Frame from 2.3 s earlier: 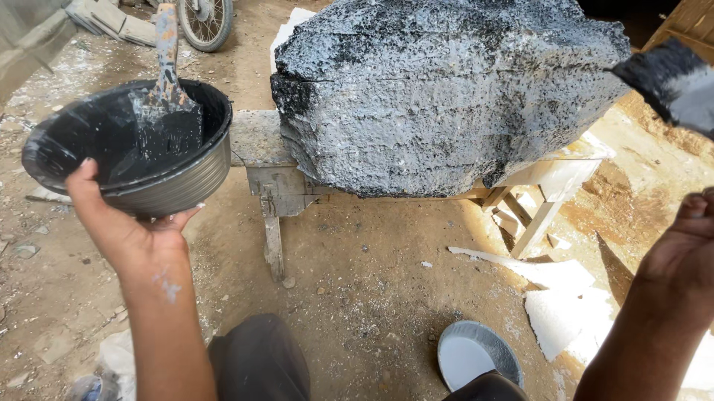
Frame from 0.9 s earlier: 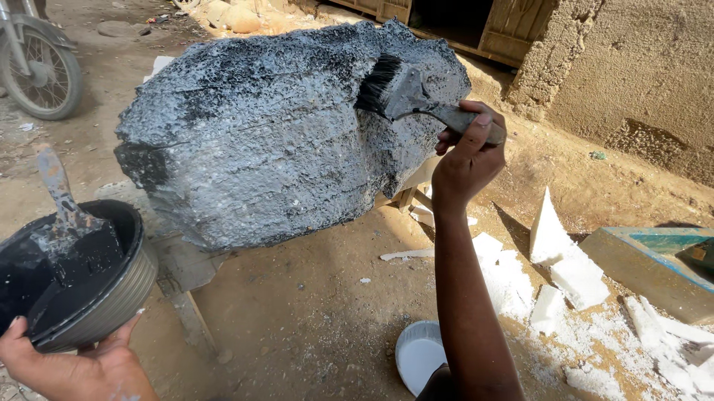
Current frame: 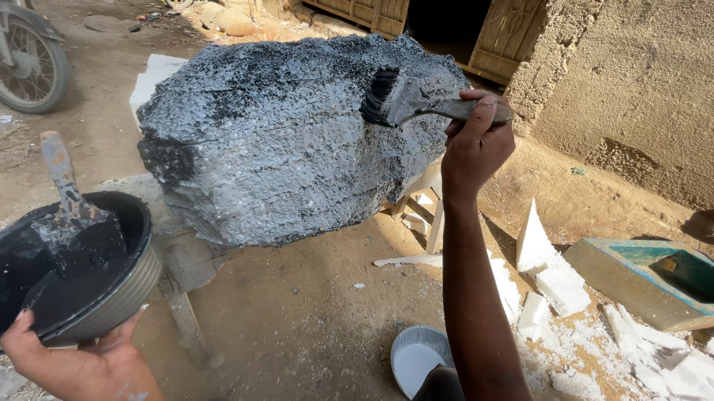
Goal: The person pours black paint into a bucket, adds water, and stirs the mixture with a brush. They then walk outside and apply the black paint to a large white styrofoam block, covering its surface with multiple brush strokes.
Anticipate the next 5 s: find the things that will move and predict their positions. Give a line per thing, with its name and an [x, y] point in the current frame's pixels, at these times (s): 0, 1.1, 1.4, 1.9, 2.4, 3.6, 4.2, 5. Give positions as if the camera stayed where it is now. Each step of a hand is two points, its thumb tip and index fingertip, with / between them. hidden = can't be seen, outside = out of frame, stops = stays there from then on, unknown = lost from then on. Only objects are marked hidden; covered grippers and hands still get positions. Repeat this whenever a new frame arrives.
black plastic paint bowl: [74, 270] [56, 278] [52, 275] [41, 278] [38, 278] [51, 272] [43, 276] [46, 276]
wide paintbrush with dark gray handle: [424, 105] [407, 96] [398, 94] [387, 93] [381, 95] [326, 117] [291, 137] [285, 193]
wide paintbrush with orange and gray speckled handle: [74, 207] [49, 212] [53, 212] [56, 212] [56, 207] [64, 207] [53, 209] [54, 211]
left hand: [20, 319]/[34, 288] outside/[7, 307] [1, 328]/[16, 302] [6, 325]/[25, 298] [9, 323]/[30, 300] [27, 318]/[28, 306] [21, 320]/[22, 311] [24, 318]/[22, 331]
right hand: [497, 99]/[469, 98] [479, 83]/[446, 85] [473, 81]/[441, 83] [463, 64]/[431, 74] [452, 66]/[419, 79] [386, 83]/[358, 99] [345, 105]/[323, 116] [343, 192]/[325, 190]

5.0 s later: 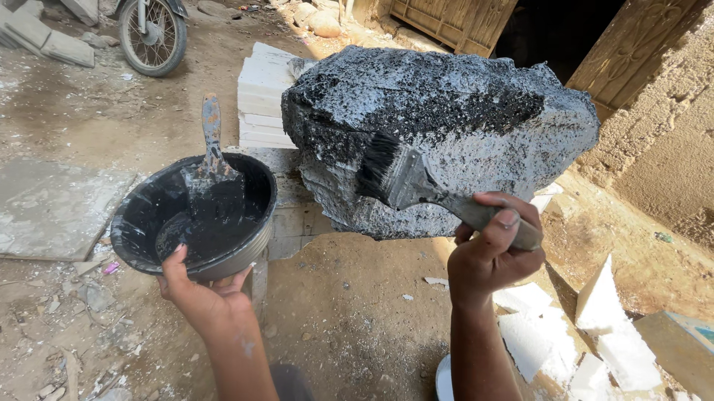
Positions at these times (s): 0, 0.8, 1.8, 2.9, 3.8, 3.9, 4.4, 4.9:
wide paintbrush with dark gray handle: [433, 193] [431, 212] [442, 215] [436, 218] [462, 200] [456, 194] [467, 195] [473, 196]
wide paintbrush with orange and gray speckled handle: [213, 165] [218, 163] [221, 165] [223, 165] [223, 164] [223, 164] [228, 163] [231, 164]
left hand: [182, 249]/[164, 259] [181, 249]/[173, 241] [183, 250]/[178, 237] [184, 249]/[181, 233] [186, 249]/[182, 238] stops
right hand: [499, 204]/[470, 198] [490, 235]/[464, 223] [497, 234]/[469, 227] [492, 232]/[465, 224] [522, 211]/[489, 206] [526, 210]/[493, 204] [523, 209]/[491, 201] [538, 212]/[509, 205]

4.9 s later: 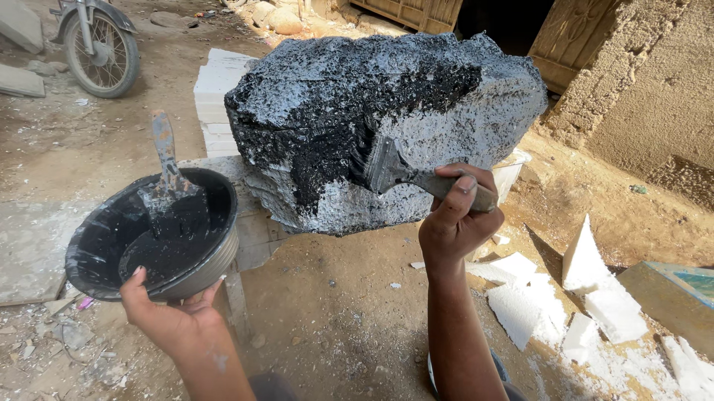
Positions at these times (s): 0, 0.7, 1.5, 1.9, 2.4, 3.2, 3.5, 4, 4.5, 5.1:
wide paintbrush with dark gray handle: [413, 176] [410, 187] [421, 174] [434, 149] [427, 151] [415, 157] [435, 127] [441, 141] [453, 130] [467, 135]
left hand: [138, 274]/[135, 261] [149, 269]/[145, 257] [146, 272]/[145, 258] [148, 271]/[143, 260] [153, 269]/[146, 256] [152, 271]/[142, 254] [151, 270]/[142, 260] [151, 272]/[138, 260] [151, 270]/[140, 260] [142, 275]/[135, 258]
right hand: [475, 183]/[449, 181] [461, 201]/[434, 192] [476, 192]/[450, 179] [484, 158]/[457, 152] [480, 159]/[455, 154] [459, 182]/[447, 168] [485, 155]/[468, 142] [483, 169]/[468, 153] [496, 155]/[476, 143] [525, 165]/[504, 151]

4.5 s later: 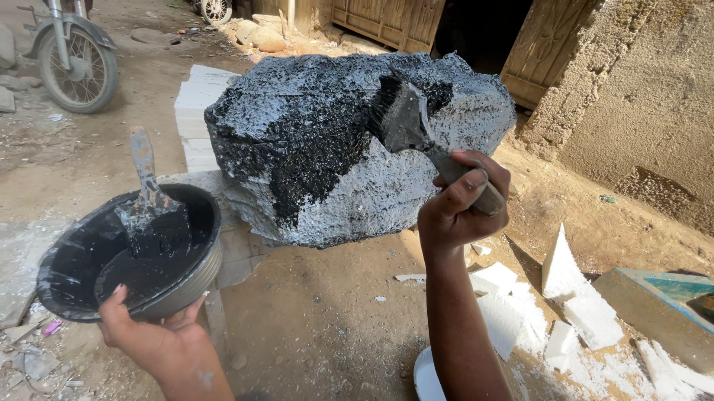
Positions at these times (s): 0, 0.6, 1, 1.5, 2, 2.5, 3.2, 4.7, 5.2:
black plastic paint bowl: [131, 254] [123, 256] [117, 257] [115, 259] [110, 260] [104, 263] [116, 260] [120, 261] [105, 262]
wide paintbrush with dark gray handle: [426, 143] [440, 147] [414, 162] [413, 170] [425, 174] [429, 158] [436, 147] [449, 149] [449, 148]
wide paintbrush with orange and gray speckled handle: [150, 196] [142, 197] [137, 195] [137, 196] [131, 196] [124, 196] [131, 193] [132, 194] [115, 191]
left hand: [118, 290]/[107, 280] [108, 296]/[101, 278] [102, 298]/[103, 280] [98, 299]/[95, 283] [92, 302]/[94, 283] [86, 307]/[88, 287] [97, 300]/[75, 308] [92, 304]/[92, 276] [79, 308]/[61, 294]
right hand: [467, 166]/[449, 155] [495, 175]/[476, 163] [480, 166]/[453, 165] [470, 162]/[446, 161] [473, 167]/[446, 168] [486, 156]/[461, 156] [504, 140]/[476, 140] [499, 157]/[470, 152] [500, 153]/[473, 148]

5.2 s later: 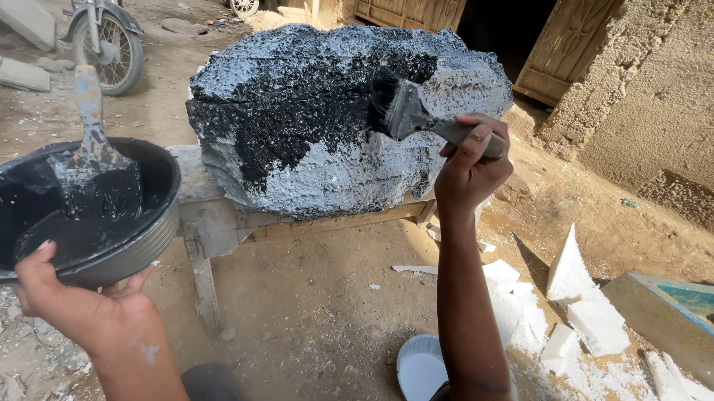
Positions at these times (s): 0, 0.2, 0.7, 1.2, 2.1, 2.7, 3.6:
black plastic paint bowl: [80, 214] [79, 216] [100, 215] [112, 209] [122, 208] [120, 206] [126, 204]
wide paintbrush with dark gray handle: [428, 120] [438, 121] [487, 60] [480, 103] [471, 107] [454, 105] [438, 85]
wide paintbrush with orange and gray speckled handle: [94, 147] [88, 147] [108, 149] [119, 146] [129, 144] stops
left hand: [48, 252]/[39, 241] [40, 254]/[27, 242] [68, 249]/[38, 248] [70, 242]/[67, 233] [78, 243]/[84, 227] [78, 244]/[88, 228] [112, 251]/[88, 240]
right hand: [479, 126]/[455, 122] [490, 123]/[462, 120] [526, 127]/[516, 111] [512, 136]/[529, 140] [494, 123]/[540, 137] [465, 124]/[488, 133] [474, 91]/[499, 79]

